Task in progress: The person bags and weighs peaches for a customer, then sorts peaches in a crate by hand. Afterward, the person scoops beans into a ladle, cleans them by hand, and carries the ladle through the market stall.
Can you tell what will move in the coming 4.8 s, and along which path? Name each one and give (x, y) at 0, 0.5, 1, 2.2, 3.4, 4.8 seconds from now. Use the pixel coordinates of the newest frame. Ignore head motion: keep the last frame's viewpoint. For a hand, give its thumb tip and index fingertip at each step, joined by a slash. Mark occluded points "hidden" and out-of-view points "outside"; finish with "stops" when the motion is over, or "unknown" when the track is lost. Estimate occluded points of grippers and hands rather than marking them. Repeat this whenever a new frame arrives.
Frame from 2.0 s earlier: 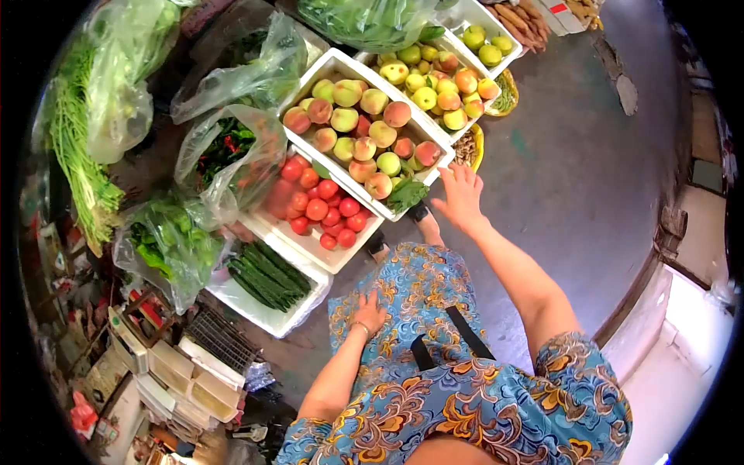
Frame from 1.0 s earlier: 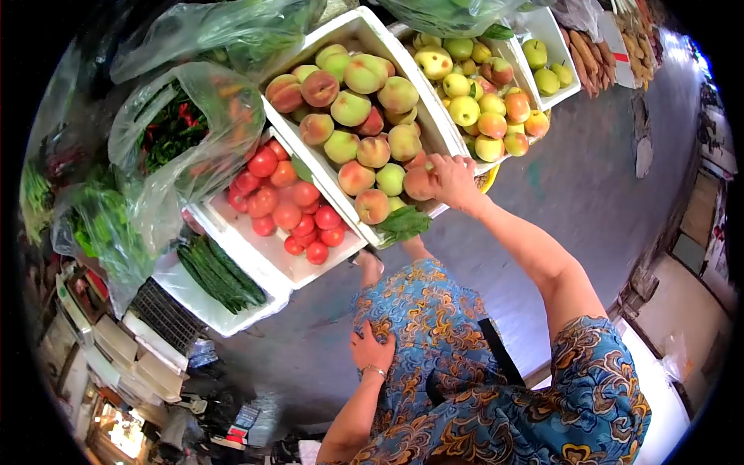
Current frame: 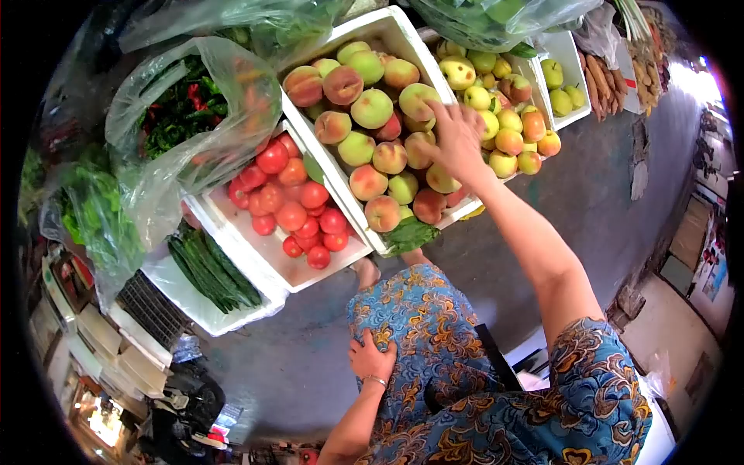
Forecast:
orange-red peach: (343, 85) (351, 107) (337, 97) (344, 99) stops
pale green peach: (372, 108) (372, 108) (372, 108) (372, 108) (387, 129) (452, 200)
right hand: (420, 144)/(429, 103) (363, 132)/(363, 92) (347, 133)/(343, 90) (332, 131)/(323, 121) (393, 150)/(394, 107) (447, 219)/(465, 185)

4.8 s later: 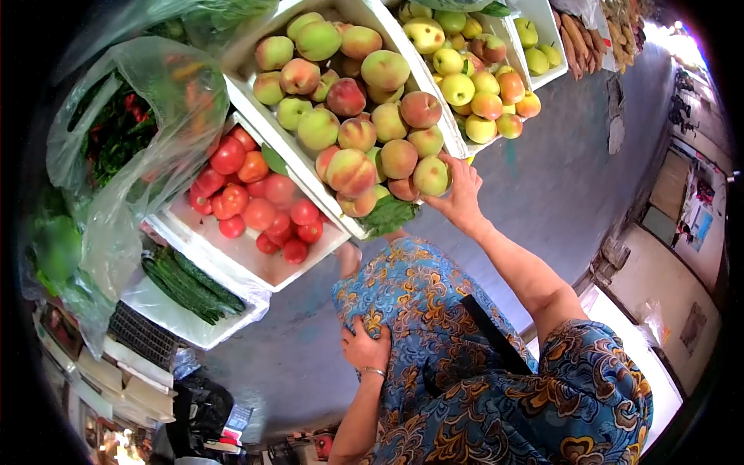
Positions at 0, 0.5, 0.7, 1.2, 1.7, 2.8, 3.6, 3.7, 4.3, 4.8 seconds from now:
orange-red peach: (300, 77) (300, 77) (300, 77) (300, 77) (300, 77) (300, 77) (293, 79) (307, 86) (387, 152) (401, 163)
pale green peach: (431, 176) (397, 131) (376, 110) stops
green and red peach: (317, 40) (317, 40) (317, 40) (317, 40) (308, 60) (302, 144) (314, 150) stops
left hand: (383, 329)/(357, 318) (382, 329)/(356, 318) (382, 329)/(357, 319) (381, 329)/(355, 319) (381, 329)/(355, 318) (375, 329)/(350, 318) (373, 330)/(348, 318) (372, 330)/(348, 318) (374, 330)/(349, 317) (378, 344)/(346, 330)
right hand: (428, 196)/(444, 157) (403, 157)/(411, 107) (379, 137)/(381, 89) (345, 82)/(335, 40) (314, 75)/(302, 40) (313, 160)/(292, 120) (301, 93)/(300, 61) (315, 105)/(315, 67) (393, 180)/(403, 131) (493, 223)/(500, 190)

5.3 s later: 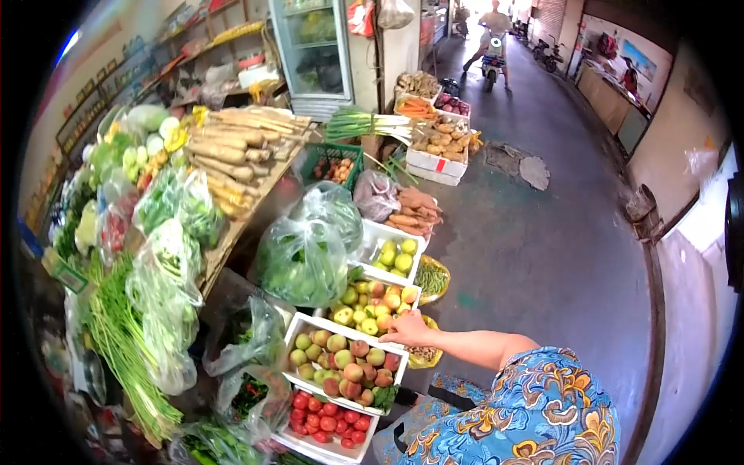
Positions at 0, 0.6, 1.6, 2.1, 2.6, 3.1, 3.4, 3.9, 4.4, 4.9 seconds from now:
left hand: (387, 456)/(383, 454) outside outside outside outside outside outside outside outside outside
right hand: (384, 343)/(398, 336) (433, 375)/(433, 367) (344, 448)/(333, 435) outside outside outside outside outside (148, 463)/(149, 459) (105, 423)/(107, 420)

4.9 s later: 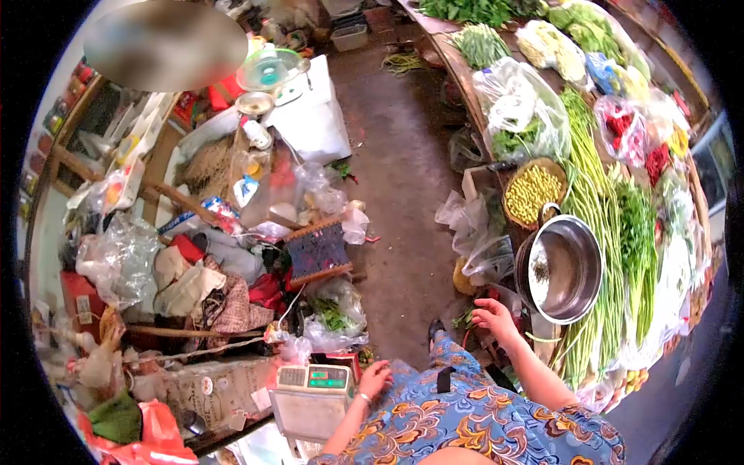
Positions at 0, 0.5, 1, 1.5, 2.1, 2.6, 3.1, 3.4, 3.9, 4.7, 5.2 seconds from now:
left hand: (389, 371)/(388, 361) (351, 352)/(352, 348) (296, 281)/(297, 276) (337, 188)/(339, 187) (336, 142)/(338, 140) (341, 65)/(342, 67) (343, 51)/(343, 55) (327, 40)/(327, 41) (324, 24)/(325, 23) (284, 4)/(284, 4) (242, 7)/(240, 6)
right hand: (477, 312)/(475, 304) (458, 271)/(455, 265) (426, 200)/(426, 198) (439, 133)/(439, 133) (391, 50)/(391, 52) (382, 25)/(381, 27) (352, 17)/(351, 19) (360, 19)/(360, 21) (363, 14)/(363, 15) (338, 10)/(337, 12) (322, 15)/(321, 17)

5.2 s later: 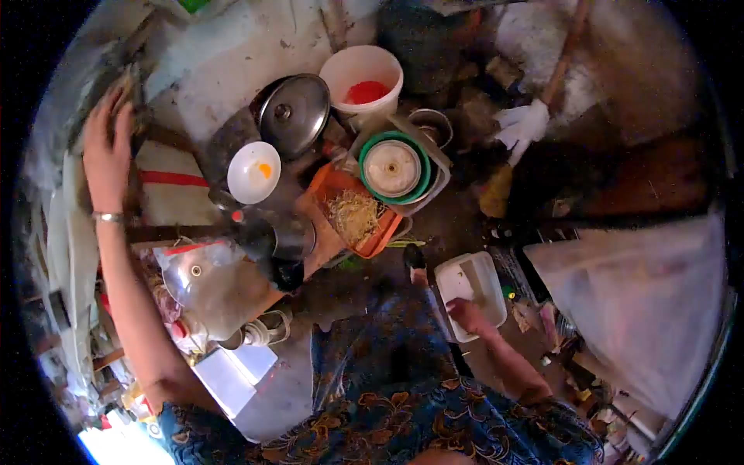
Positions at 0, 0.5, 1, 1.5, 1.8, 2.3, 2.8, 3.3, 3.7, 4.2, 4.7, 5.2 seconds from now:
red plastic ladle: (366, 92) (366, 92) (366, 92) (359, 92) (369, 103) (360, 99) (370, 103) (362, 95) (363, 60) (306, 206) (240, 435) outside
left hand: (118, 118)/(112, 98) (107, 140)/(98, 120) (148, 110)/(122, 101) (145, 110)/(124, 102) (145, 110)/(126, 102) (145, 111)/(129, 102) (144, 110)/(131, 100) (128, 128)/(119, 113) (106, 182)/(97, 163) (279, 371)/(273, 363) outside/(270, 464) outside
right hand: (454, 314)/(451, 306) (410, 140)/(406, 136) (347, 100)/(348, 100) (340, 107)/(338, 112) (360, 121)/(360, 127) (363, 102)/(367, 102) (370, 105)/(369, 105) (374, 89)/(375, 86) (389, 90)/(386, 75) (405, 256)/(388, 224) (271, 459)/(257, 450) outside

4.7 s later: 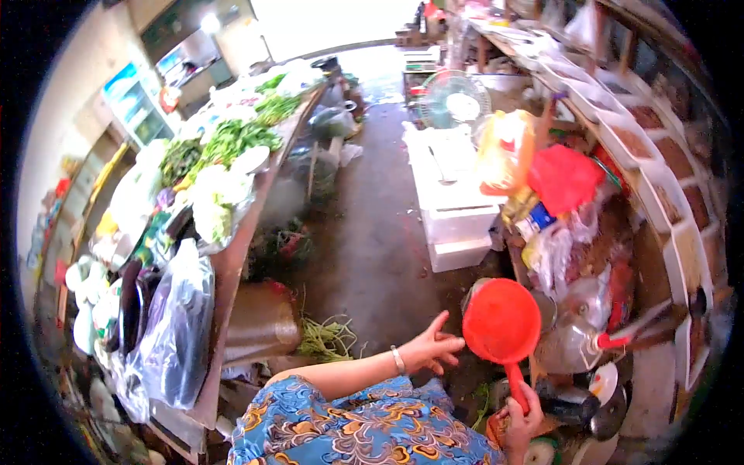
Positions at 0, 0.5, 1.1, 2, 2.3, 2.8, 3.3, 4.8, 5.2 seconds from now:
red plastic ladle: (502, 322) (396, 218) (359, 137) (365, 73) (360, 68) (357, 57) (359, 55) (340, 62) (340, 63)
handful of yellow-green beans: hidden hidden hidden hidden hidden hidden hidden (313, 71) (337, 56)
left hand: (461, 343)/(445, 318) (379, 241)/(372, 229) (340, 146)/(338, 150) (336, 99)/(334, 102) (334, 81)/(335, 83) (328, 63)/(325, 61) (329, 71)/(320, 70) (315, 71)/(313, 70) (337, 56)/(335, 56)
right hand: (514, 403)/(521, 386) (452, 265)/(447, 244) (375, 160)/(374, 165) (368, 83)/(370, 86) (363, 73)/(364, 77) (360, 59)/(362, 61) (365, 53)/(365, 57) (350, 57)/(349, 61) (348, 57)/(348, 61)

